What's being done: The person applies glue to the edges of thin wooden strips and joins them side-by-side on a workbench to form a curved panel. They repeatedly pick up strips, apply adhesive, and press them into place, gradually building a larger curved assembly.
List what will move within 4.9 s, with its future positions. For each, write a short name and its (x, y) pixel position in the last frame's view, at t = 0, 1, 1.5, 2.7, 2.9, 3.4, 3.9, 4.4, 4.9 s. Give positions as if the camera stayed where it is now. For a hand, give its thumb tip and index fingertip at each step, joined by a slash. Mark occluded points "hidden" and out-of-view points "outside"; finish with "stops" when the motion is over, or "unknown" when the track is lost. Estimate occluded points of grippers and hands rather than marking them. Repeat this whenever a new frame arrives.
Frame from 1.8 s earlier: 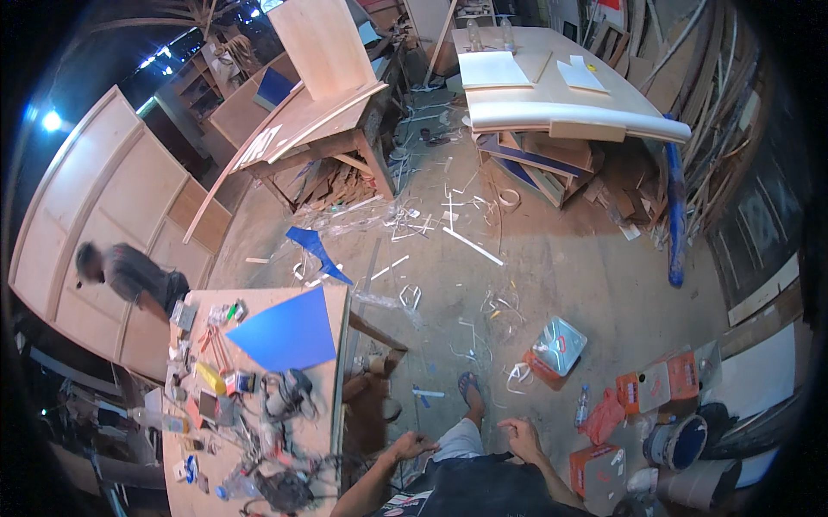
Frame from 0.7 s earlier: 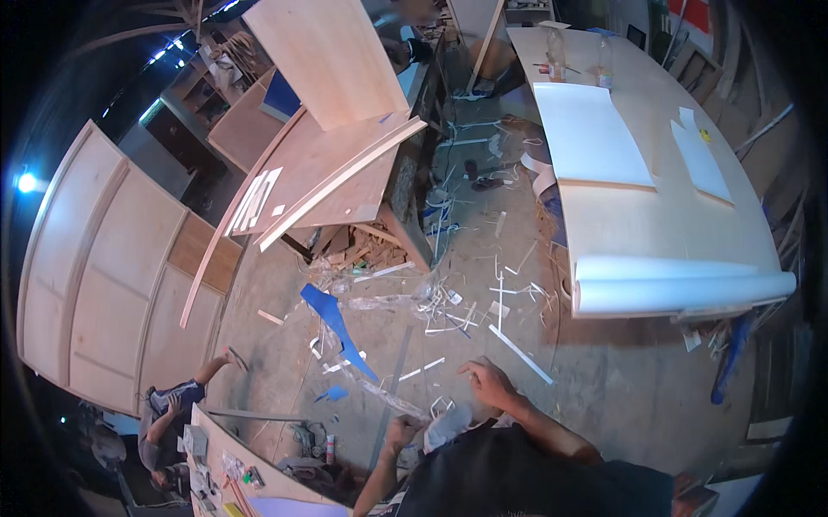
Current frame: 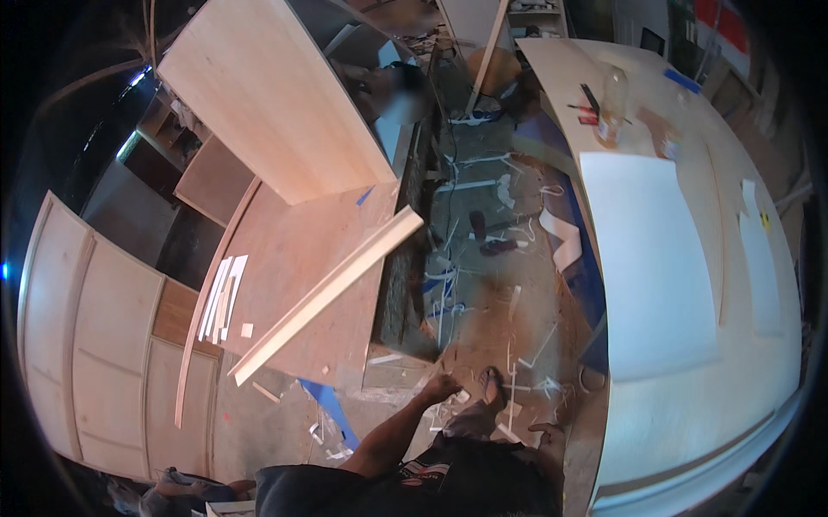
left hand: (454, 391)/(450, 388) (422, 227)/(430, 229) (428, 214)/(434, 216) (435, 229)/(435, 235) (437, 232)/(438, 238) (438, 219)/(438, 224) stops
right hand: (539, 435)/(527, 432) (428, 215)/(419, 213) (432, 213)/(425, 214) (436, 220)/(422, 203) (436, 214)/(425, 205) (441, 214)/(432, 214) stops

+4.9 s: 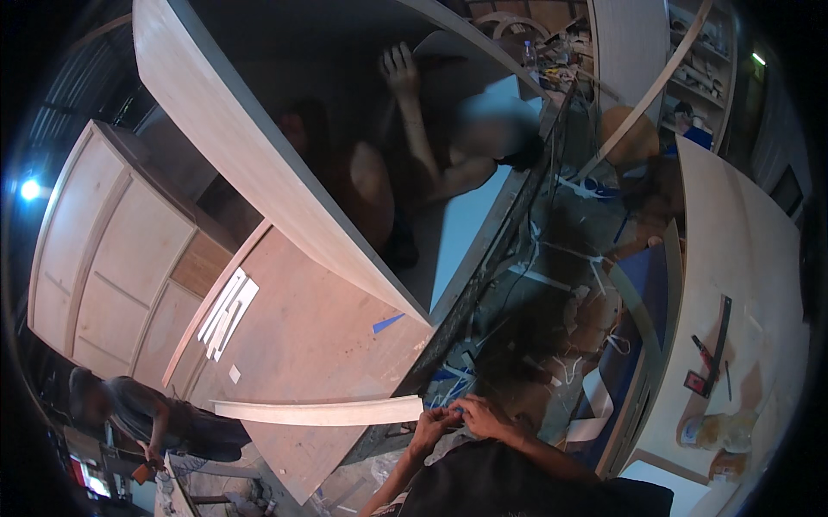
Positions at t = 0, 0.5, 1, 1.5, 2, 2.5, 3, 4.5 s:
right hand: (462, 412)/(454, 408) (458, 365)/(445, 347) (458, 410)/(444, 404) (463, 414)/(451, 401) (462, 411)/(452, 403) (458, 410)/(447, 403) (457, 415)/(443, 397) (458, 420)/(445, 398)

